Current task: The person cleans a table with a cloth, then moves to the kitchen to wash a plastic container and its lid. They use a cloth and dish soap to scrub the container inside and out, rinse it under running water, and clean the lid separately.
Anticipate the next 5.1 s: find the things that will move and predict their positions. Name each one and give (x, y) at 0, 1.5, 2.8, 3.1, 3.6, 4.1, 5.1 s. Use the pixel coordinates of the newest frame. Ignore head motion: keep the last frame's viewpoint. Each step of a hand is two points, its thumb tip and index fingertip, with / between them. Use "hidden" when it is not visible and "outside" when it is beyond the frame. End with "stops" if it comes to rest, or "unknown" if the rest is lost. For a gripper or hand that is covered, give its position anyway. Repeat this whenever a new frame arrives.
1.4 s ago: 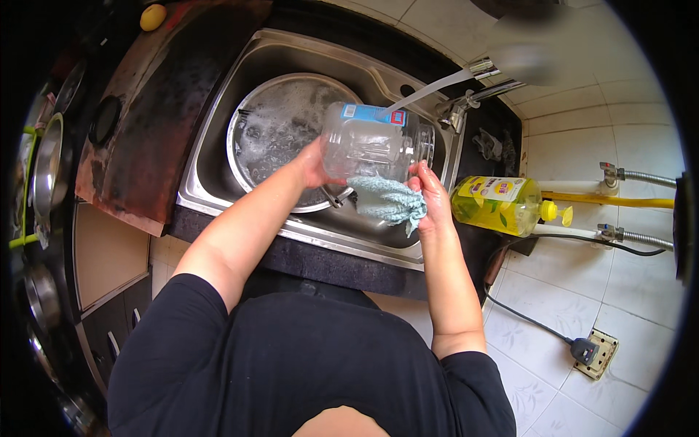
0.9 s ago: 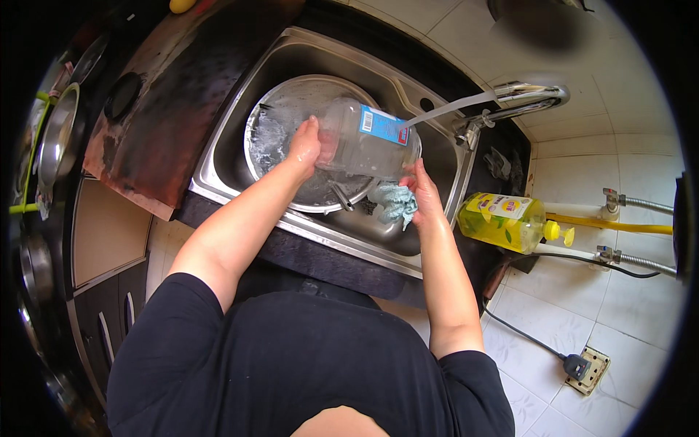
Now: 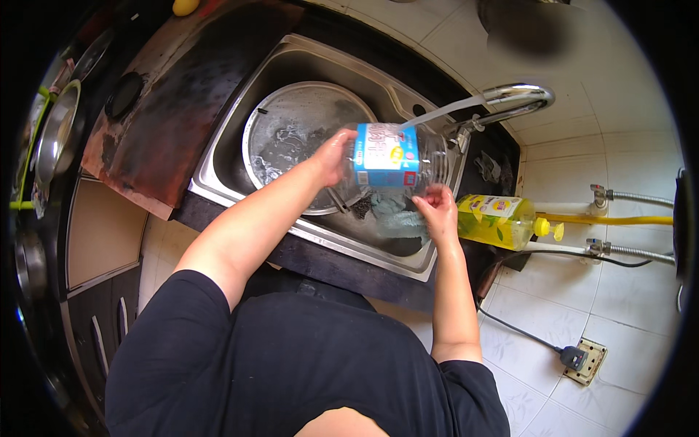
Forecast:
clear plastic jar with blue label: (393, 160) (375, 130) (348, 154) (336, 150) (348, 139) (374, 136) (379, 135)
light blue-green dishcloth: (399, 216) hidden (386, 205) (365, 207) (394, 193) hidden hidden
left hand: (352, 129)/(369, 140) (324, 135)/(352, 149) (320, 145)/(304, 128) (334, 145)/(296, 103) (320, 138)/(297, 116) (365, 133)/(358, 137) (366, 141)/(354, 132)
right hand: (414, 198)/(425, 189) (402, 153)/(407, 159) (409, 159)/(391, 176) (390, 156)/(372, 174) (408, 135)/(395, 153) (378, 169)/(392, 163) (368, 176)/(374, 159)

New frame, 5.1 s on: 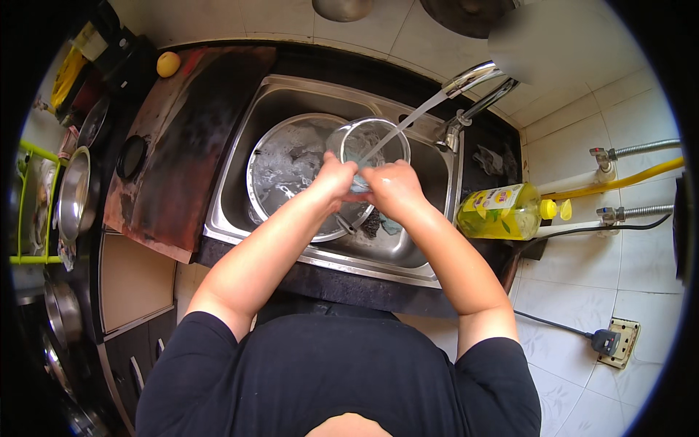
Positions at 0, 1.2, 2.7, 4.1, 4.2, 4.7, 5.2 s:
clear plastic jar with blue label: (367, 155) (349, 159) (361, 186) (353, 154) (353, 156) (355, 171) (365, 166)
light blue-green dishcloth: hidden hidden hidden (391, 155) (383, 155) (355, 179) (344, 185)
left hand: (355, 163)/(346, 157) (288, 162)/(335, 159) (309, 168)/(343, 169) (294, 169)/(329, 158) (296, 170)/(333, 162) (324, 172)/(335, 162) (325, 172)/(337, 164)
right hand: (364, 195)/(367, 179) (385, 166)/(371, 166) (338, 193)/(330, 198) (388, 114)/(375, 129) (389, 111)/(370, 128) (398, 140)/(356, 151) (359, 194)/(344, 180)

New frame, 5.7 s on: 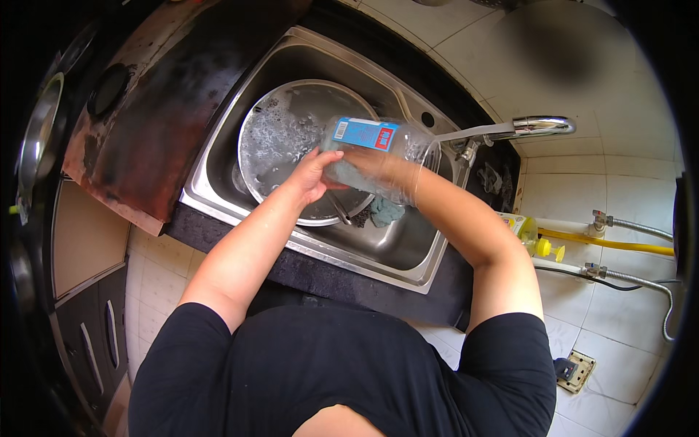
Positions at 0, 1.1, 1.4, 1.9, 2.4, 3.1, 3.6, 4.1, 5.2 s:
clear plastic jar with blue label: (377, 156) (360, 145) (356, 151) (367, 166) (364, 158) (357, 164) (357, 155) (351, 149) (369, 167)
light blue-green dishcloth: (347, 169) (378, 165) (379, 168) (339, 172) (329, 167) (326, 160) (358, 167) (348, 170) (392, 208)
left hand: (338, 153)/(342, 145) (297, 125)/(337, 130) (311, 124)/(355, 134) (328, 142)/(355, 148) (337, 156)/(354, 150) (322, 142)/(350, 146) (311, 136)/(350, 143) (314, 138)/(342, 135) (330, 121)/(333, 122)
right hand: (347, 157)/(337, 153) (391, 156)/(378, 147) (421, 134)/(370, 140) (336, 173)/(335, 168) (332, 148)/(322, 144) (337, 181)/(324, 158) (387, 164)/(379, 150) (373, 152)/(353, 153) (403, 199)/(404, 190)

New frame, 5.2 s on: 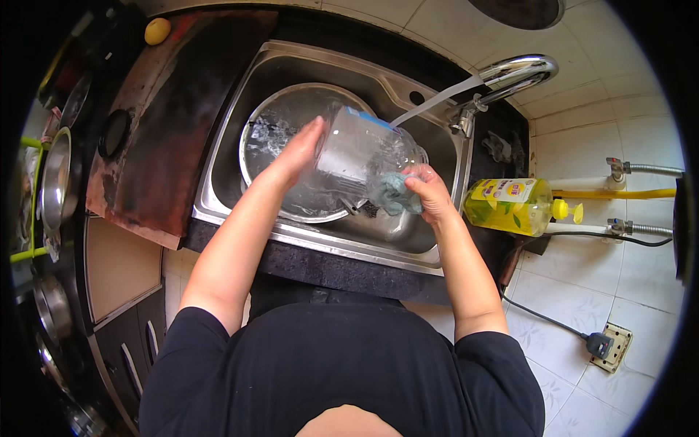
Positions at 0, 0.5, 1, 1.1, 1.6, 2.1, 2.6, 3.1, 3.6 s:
clear plastic jar with blue label: (366, 156) (406, 161) (392, 157) (386, 153) (372, 163) (387, 157) stops
light blue-green dishcloth: (395, 192) (412, 196) (410, 198) (403, 193) (402, 198) hidden hidden hidden hidden
left hand: (318, 119)/(325, 120) (376, 113)/(376, 110) (354, 121)/(364, 128) (344, 118)/(354, 123) (332, 136)/(359, 137) (367, 156)/(363, 123) (383, 176)/(363, 135) (383, 141)/(360, 111) (372, 117)/(363, 118)
right hand: (404, 182)/(406, 173) (412, 191)/(422, 188) (430, 186)/(422, 186) (423, 182)/(417, 181) (425, 156)/(405, 155) (428, 153)/(395, 153) (391, 165)/(399, 160) (393, 162)/(410, 170) (401, 164)/(403, 165)

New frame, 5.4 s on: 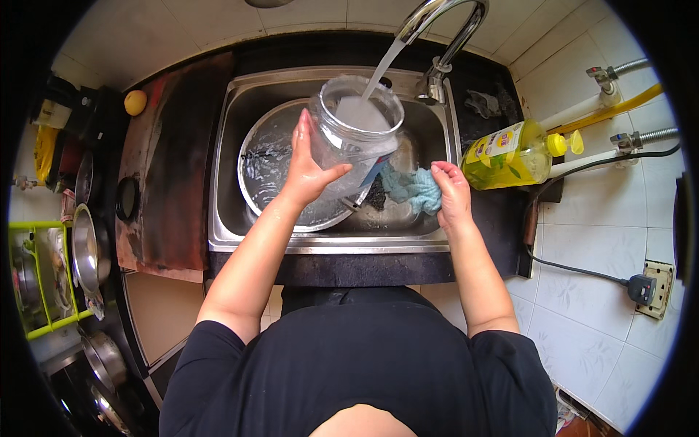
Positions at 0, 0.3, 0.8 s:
light blue-green dishcloth: (418, 189) (424, 195) (432, 206)
right hand: (434, 167)/(434, 163) (444, 175)/(443, 170) (448, 187)/(450, 181)

